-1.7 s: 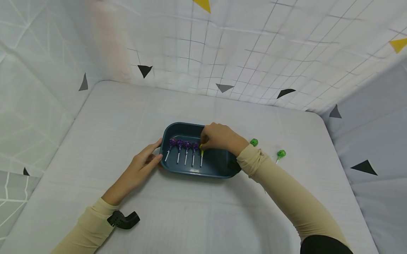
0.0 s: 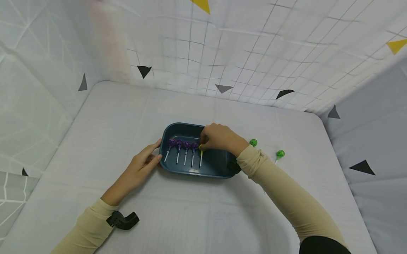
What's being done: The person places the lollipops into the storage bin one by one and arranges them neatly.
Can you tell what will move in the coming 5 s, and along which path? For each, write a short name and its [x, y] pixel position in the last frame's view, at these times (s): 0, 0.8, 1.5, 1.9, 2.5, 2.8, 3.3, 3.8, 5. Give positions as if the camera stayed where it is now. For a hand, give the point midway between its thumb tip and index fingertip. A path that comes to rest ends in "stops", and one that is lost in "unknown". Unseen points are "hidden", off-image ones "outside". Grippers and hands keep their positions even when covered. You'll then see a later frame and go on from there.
green lollipop: [253, 144] [253, 144] [253, 144] [253, 144] [253, 147] [254, 146] [253, 146] [250, 146] [233, 144]
right hand: [205, 148] [213, 144] [243, 137] [254, 139] [256, 142] [255, 143] [255, 143] [252, 143] [235, 141]

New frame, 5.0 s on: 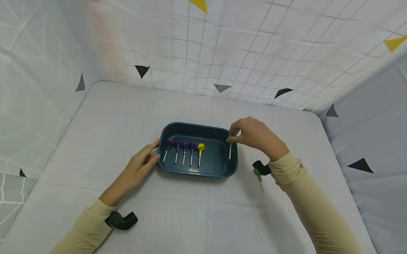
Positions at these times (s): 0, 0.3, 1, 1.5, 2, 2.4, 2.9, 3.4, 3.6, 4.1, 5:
green lollipop: [231, 143] [225, 145] [213, 150] [210, 152] stops
right hand: [234, 141] [227, 142] [215, 147] [212, 148] [210, 149] [211, 149] [210, 149] [210, 149] [211, 147] [218, 145] [248, 149]

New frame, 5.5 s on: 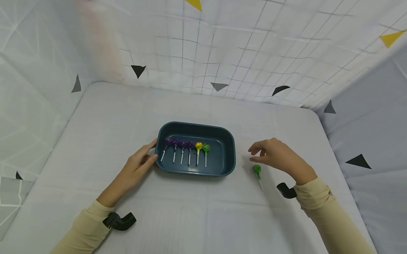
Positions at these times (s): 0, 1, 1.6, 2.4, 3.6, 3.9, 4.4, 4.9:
green lollipop: [258, 173] [258, 174] [257, 174] [255, 167] [238, 152] [232, 151] [221, 152] [216, 152]
right hand: [255, 158] [258, 171] [258, 170] [257, 163] [241, 149] [235, 149] [225, 149] [219, 149]

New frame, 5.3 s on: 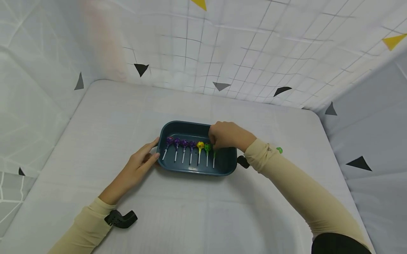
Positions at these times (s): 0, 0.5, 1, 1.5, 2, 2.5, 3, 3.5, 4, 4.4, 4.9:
right hand: [219, 149] [218, 149] [217, 150] [217, 147] [226, 144] [244, 140] [268, 144] [281, 148] [284, 151] [281, 150] [279, 150]

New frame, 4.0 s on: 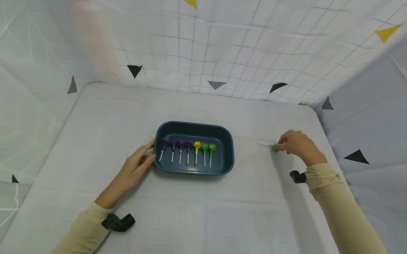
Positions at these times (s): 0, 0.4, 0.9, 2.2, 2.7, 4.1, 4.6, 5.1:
green lollipop: [272, 147] [273, 149] [274, 149] [258, 146] [244, 144] [220, 151] stops
right hand: [281, 148] [278, 147] [277, 147] [261, 144] [249, 141] [224, 148] stops

